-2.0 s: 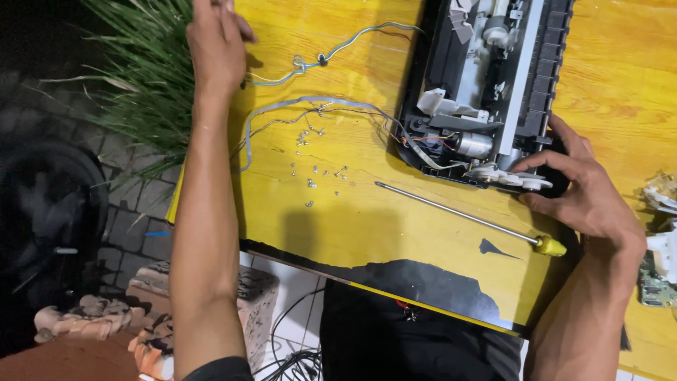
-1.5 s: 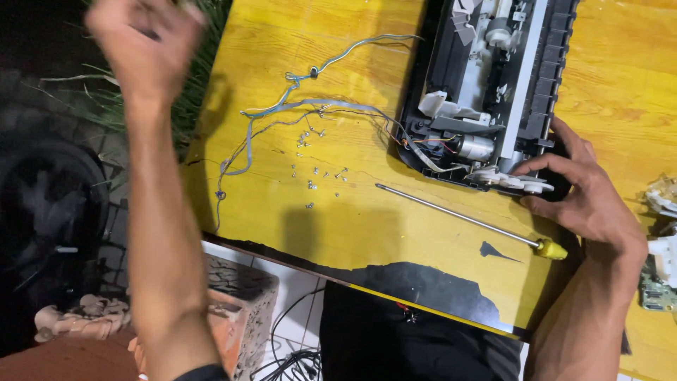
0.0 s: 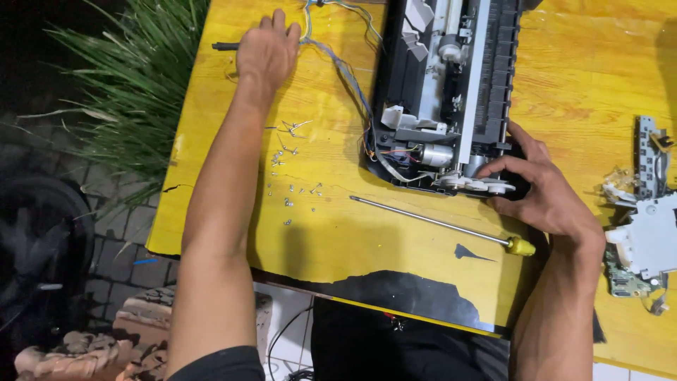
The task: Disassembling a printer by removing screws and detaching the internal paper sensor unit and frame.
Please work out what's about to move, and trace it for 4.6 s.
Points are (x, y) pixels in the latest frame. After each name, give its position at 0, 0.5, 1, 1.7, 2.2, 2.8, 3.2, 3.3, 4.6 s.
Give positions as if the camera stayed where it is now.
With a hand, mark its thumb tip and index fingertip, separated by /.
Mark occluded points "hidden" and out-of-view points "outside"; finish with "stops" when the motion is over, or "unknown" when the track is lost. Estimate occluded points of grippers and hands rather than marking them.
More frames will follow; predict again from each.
small black screwdriver: (228, 47) (207, 55) (312, 147) (320, 148) (320, 153) (318, 154) (320, 153) (323, 155) (327, 152)
bundle of grey and coloured wires: (307, 40) (294, 43) stops
left hand: (299, 47)/(284, 37) (289, 83)/(274, 18) (405, 184)/(403, 147) (390, 176)/(390, 179) (391, 183)/(389, 179) (390, 181)/(386, 179) (394, 180)/(391, 173) (393, 177)/(389, 174) (387, 178)/(382, 181)
right hand: (493, 205)/(481, 179) (494, 204)/(480, 179) (485, 203)/(482, 175) (487, 202)/(484, 167) (441, 176)/(467, 168) (447, 170)/(465, 175) (449, 137)/(469, 149) (451, 130)/(471, 150) (446, 146)/(470, 171)

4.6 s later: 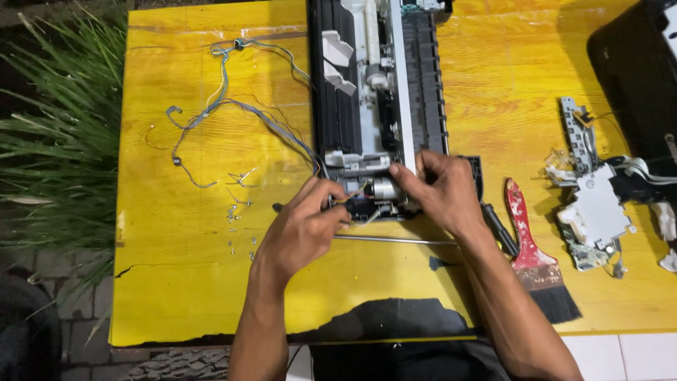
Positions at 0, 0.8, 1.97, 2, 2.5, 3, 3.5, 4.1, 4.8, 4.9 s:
long yellow-handled screwdriver: (416, 241) (416, 241) (416, 241) (416, 241) (416, 241) (416, 241) (419, 245) (500, 173) (486, 83) (486, 92)
small black screwdriver: (278, 207) (274, 214) (208, 229) (208, 227) (205, 215) (200, 231) (203, 244) stops
open printer chassis with metal frame: (381, 83) (375, 79) (376, 97) (376, 97) (382, 96) (390, 97) (390, 91) (390, 91) (377, 85) (381, 85)
left hand: (345, 218)/(341, 223) (340, 232)/(351, 209) (219, 230)/(210, 215) (217, 227)/(210, 212) (210, 218)/(206, 206) (207, 225)/(201, 217) (427, 274)/(448, 261) (424, 217)/(418, 206) (346, 189)/(350, 172) (350, 195)/(351, 179)
right hand: (394, 174)/(422, 193) (400, 200)/(423, 213) (438, 160)/(448, 182) (435, 161)/(448, 183) (429, 163)/(439, 182) (476, 168)/(474, 187) (492, 256)/(487, 245) (467, 226)/(468, 189) (481, 86)/(467, 100) (496, 91)/(463, 110)

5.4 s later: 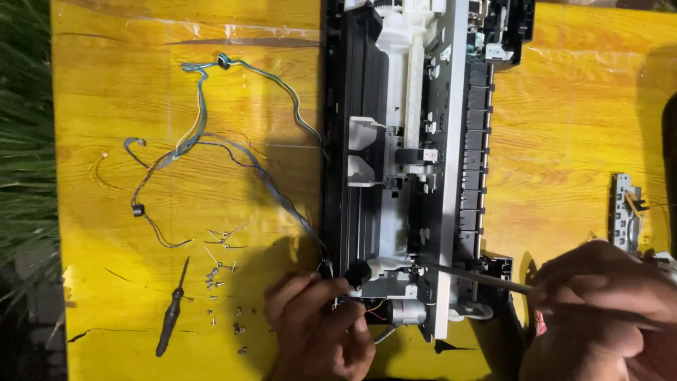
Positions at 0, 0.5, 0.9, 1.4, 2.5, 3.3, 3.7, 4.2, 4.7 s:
long yellow-handled screwdriver: (566, 302) (558, 329) (573, 342) (483, 298) (435, 270) (413, 249) (410, 250) (431, 308) (438, 278)
open printer chassis with metal frame: (410, 159) (411, 161) (413, 166) (412, 175) (429, 218) stops
left hand: (357, 317)/(360, 307) (352, 316)/(359, 305) (340, 315)/(360, 294) (343, 314)/(357, 293) outside/(460, 380) (434, 339)/(395, 318) (431, 328)/(388, 315) (403, 316)/(411, 329) (397, 308)/(392, 309)
right hand: (616, 309)/(575, 284) (532, 299)/(503, 307) (467, 330)/(459, 333) (411, 328)/(408, 302) (380, 314)/(408, 321) (377, 314)/(386, 312) outside/(476, 353) outside/(407, 380) (408, 355)/(435, 351)

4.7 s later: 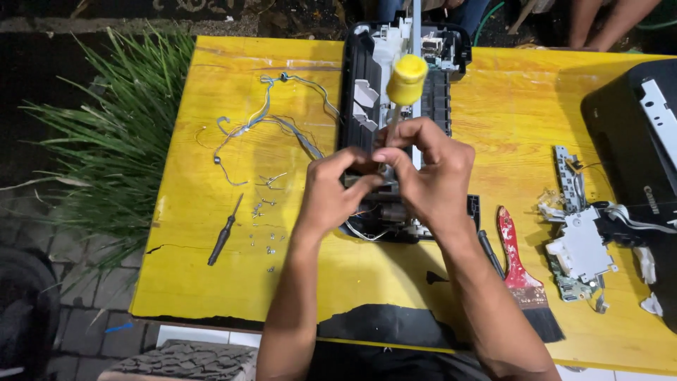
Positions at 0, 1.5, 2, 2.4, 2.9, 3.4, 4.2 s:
long yellow-handled screwdriver: (394, 122) (474, 95) (406, 118) (402, 123) (402, 124) (394, 122) (397, 122)
left hand: (379, 175)/(374, 167) (368, 164)/(373, 158) (372, 176)/(376, 167) stops
right hand: (375, 147)/(387, 138) (429, 118)/(427, 119) (386, 142)/(384, 144) (382, 145)/(380, 151) stops

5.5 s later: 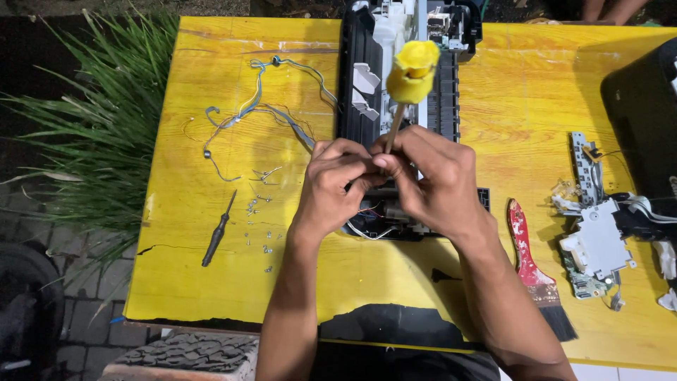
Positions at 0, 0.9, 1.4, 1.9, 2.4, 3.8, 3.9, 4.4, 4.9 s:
long yellow-handled screwdriver: (397, 122) (395, 123) (392, 123) (387, 119) (384, 134) (388, 136) (381, 128) (383, 131) (369, 130)
left hand: (381, 172)/(379, 180) (384, 174)/(380, 180) (379, 173)/(377, 178) (372, 179)/(373, 177) (373, 173)/(366, 176) (362, 183)/(361, 186) (364, 179)/(361, 183) (371, 181)/(367, 184) (368, 177)/(356, 181)
right hand: (376, 152)/(377, 157) (375, 153)/(377, 160) (374, 152)/(375, 159) (371, 156)/(384, 157) (366, 163)/(378, 168) (399, 137)/(380, 170) (394, 137)/(367, 135) (391, 136)/(351, 151) (361, 147)/(379, 124)

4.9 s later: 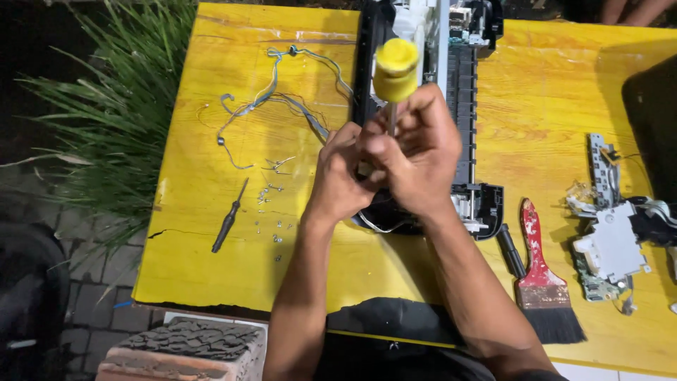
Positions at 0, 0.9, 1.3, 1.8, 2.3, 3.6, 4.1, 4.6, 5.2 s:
long yellow-handled screwdriver: (391, 116) (401, 105) (451, 117) (493, 128) (497, 190) (468, 142) (411, 130) (451, 123) (438, 151)
left hand: (383, 167)/(371, 171) (392, 164)/(383, 161) (401, 168)/(386, 164) (384, 154)/(392, 146) (380, 155)/(389, 149) (379, 159)/(387, 157) (411, 147)/(409, 138) (447, 152)/(440, 151) (437, 169)/(437, 167)
right hand: (383, 134)/(401, 111) (395, 127)/(380, 128) (403, 147)/(414, 149) (444, 135)/(438, 144) (453, 209)/(471, 222) (411, 135)/(402, 154) (387, 152)/(400, 168) (400, 157)/(409, 158) (393, 170)/(403, 171)

